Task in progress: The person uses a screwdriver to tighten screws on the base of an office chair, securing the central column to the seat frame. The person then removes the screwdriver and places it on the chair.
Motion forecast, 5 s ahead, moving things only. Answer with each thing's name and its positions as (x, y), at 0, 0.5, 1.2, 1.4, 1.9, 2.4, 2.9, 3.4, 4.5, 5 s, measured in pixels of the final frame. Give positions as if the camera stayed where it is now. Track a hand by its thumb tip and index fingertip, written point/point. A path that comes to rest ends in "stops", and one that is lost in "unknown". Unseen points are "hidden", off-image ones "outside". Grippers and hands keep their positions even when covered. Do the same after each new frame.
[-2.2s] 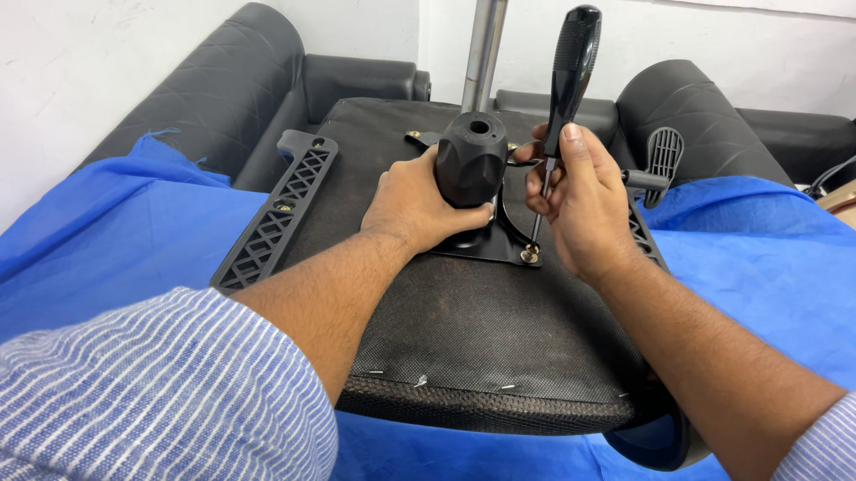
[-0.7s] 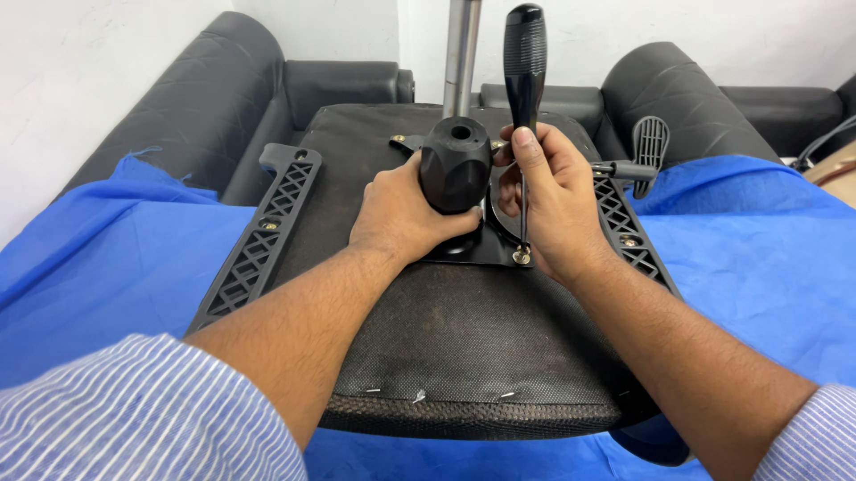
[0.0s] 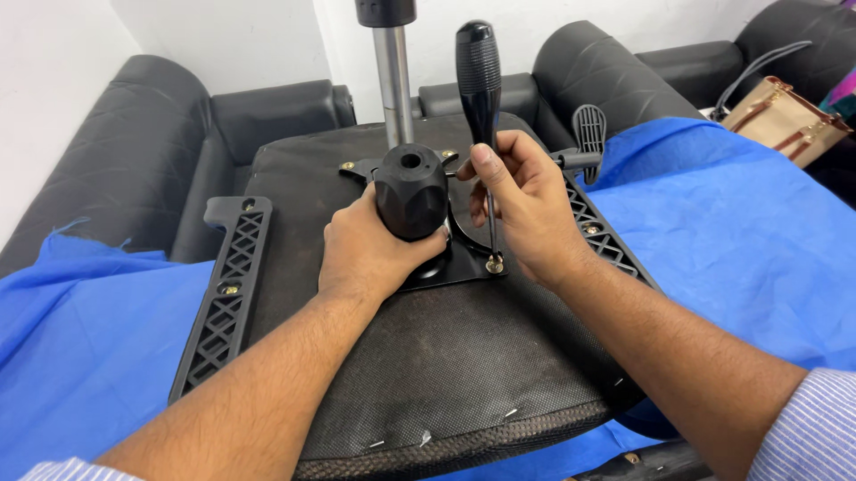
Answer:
black-handled screwdriver: (483, 123) (499, 119) (509, 117) (502, 122) (528, 119) (508, 120) (500, 120) (491, 120) (500, 116) (505, 113)
right hand: (479, 150)/(471, 157) (497, 143)/(480, 150) (491, 148)/(489, 164) (487, 154)/(484, 146) (504, 133)/(498, 153) (479, 120)/(487, 160) (469, 140)/(472, 148) (474, 132)/(475, 157) (489, 128)/(484, 154) (500, 126)/(482, 151)

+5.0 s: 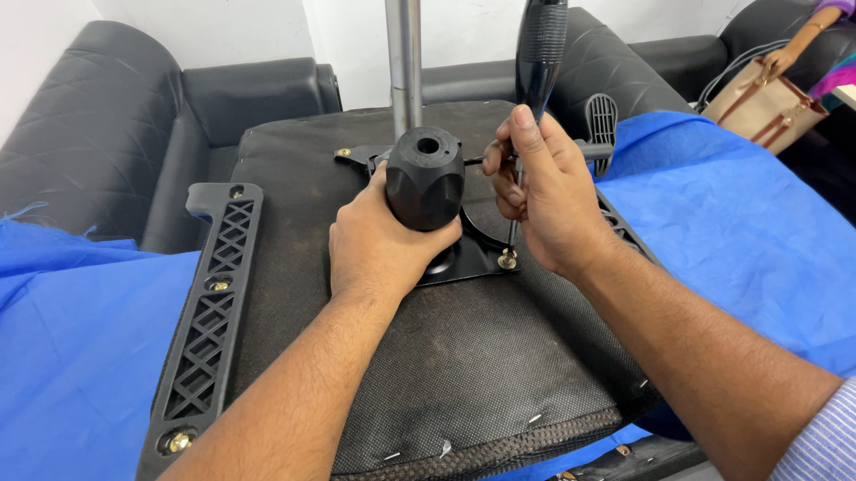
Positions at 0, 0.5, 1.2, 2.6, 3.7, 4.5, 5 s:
right hand: (528, 110)/(504, 137) (529, 114)/(512, 139) (538, 118)/(500, 141) (515, 126)/(513, 144) (514, 113)/(506, 160) (512, 128)/(510, 149) (507, 136)/(514, 139)

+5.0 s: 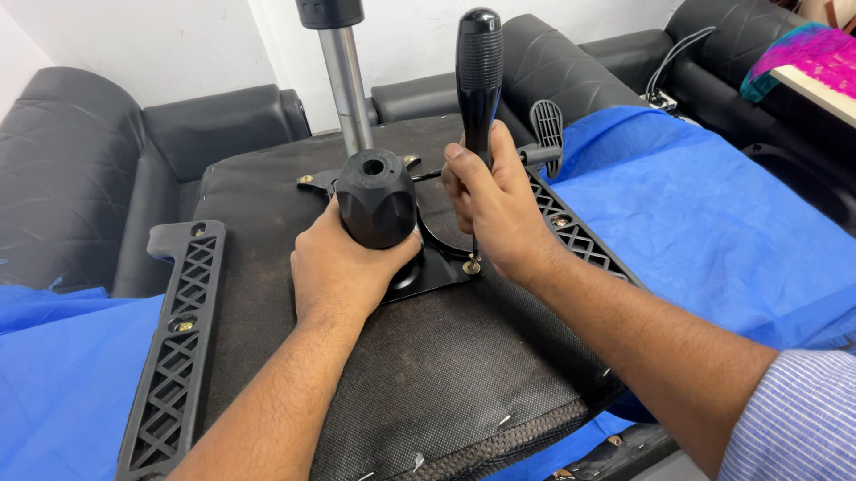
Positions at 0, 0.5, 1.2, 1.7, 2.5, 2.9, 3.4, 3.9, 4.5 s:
black-handled screwdriver: (477, 118) (487, 118) (482, 118) (487, 118) (484, 117) (469, 117) (473, 116) (454, 126) (459, 117)
right hand: (455, 153)/(462, 155) (462, 142)/(464, 151) (447, 134)/(441, 162) (449, 129)/(457, 150) (446, 143)/(457, 147) (436, 148)/(437, 129) (444, 154)/(434, 143) (423, 163)/(424, 174) (434, 151)/(432, 148)

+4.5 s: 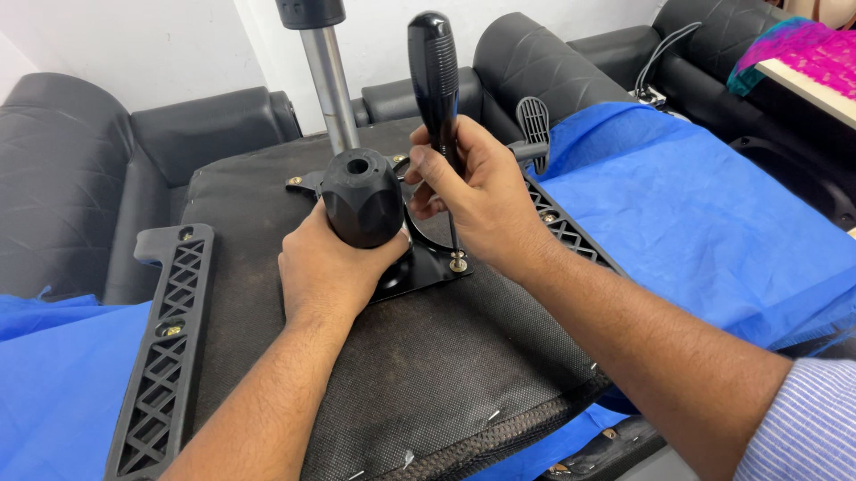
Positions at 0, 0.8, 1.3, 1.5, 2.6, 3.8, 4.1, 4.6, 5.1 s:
black-handled screwdriver: (440, 118) (432, 123) (452, 115) (449, 115) (430, 132) (444, 130) (438, 139) (428, 145) (467, 119)
right hand: (417, 152)/(416, 149) (409, 153)/(423, 154) (426, 158)/(431, 155) (421, 149)/(433, 154) (390, 139)/(437, 169) (426, 115)/(438, 168) (418, 126)/(425, 174) (433, 137)/(413, 173) (485, 69)/(422, 112)

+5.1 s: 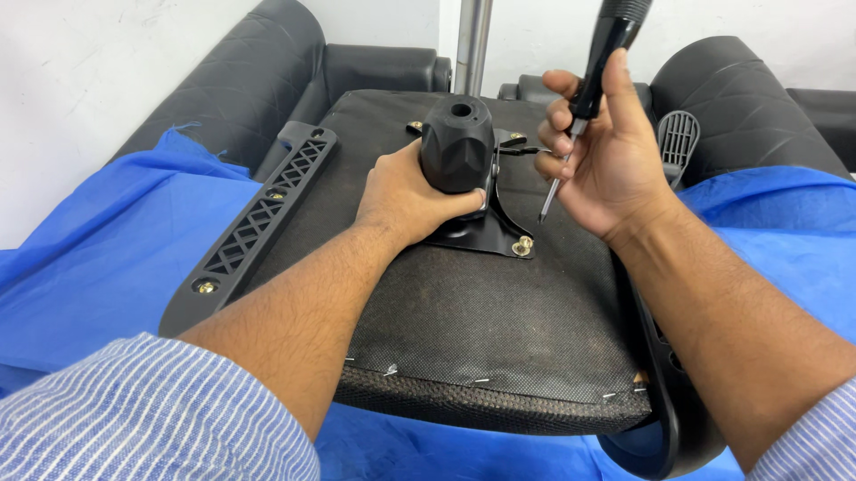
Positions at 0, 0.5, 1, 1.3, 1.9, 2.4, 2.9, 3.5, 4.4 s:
black-handled screwdriver: (588, 94) (572, 163) (537, 209) (528, 192) stops
right hand: (628, 51)/(548, 82) (568, 166)/(557, 183) (534, 208)/(551, 198) (510, 241)/(537, 236) (514, 247)/(522, 226) (522, 252)/(529, 240) (518, 261)/(521, 228) (524, 258)/(519, 244) (523, 262)/(521, 241)

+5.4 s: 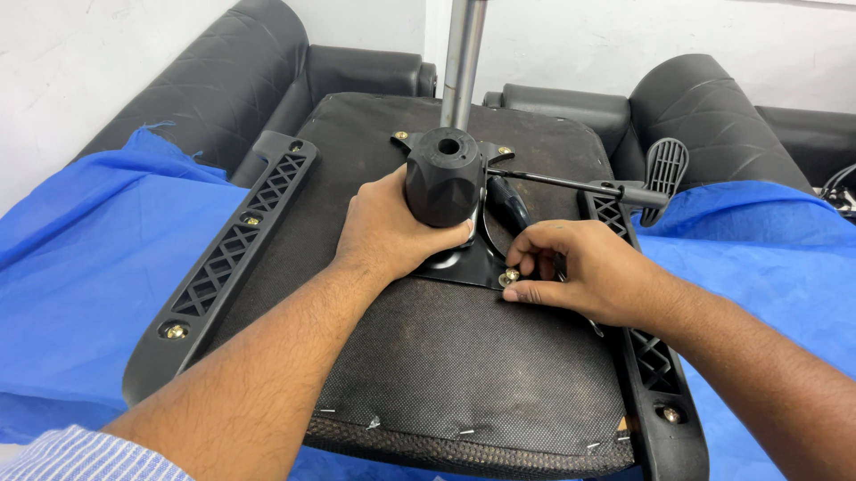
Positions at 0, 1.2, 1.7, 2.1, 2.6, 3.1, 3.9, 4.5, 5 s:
right hand: (504, 299)/(513, 269) (515, 290)/(506, 271) (512, 290)/(510, 276) (506, 293)/(513, 272) (517, 292)/(503, 265) (511, 293)/(507, 279) (509, 298)/(503, 267) (505, 289)/(495, 272) (511, 294)/(496, 255)

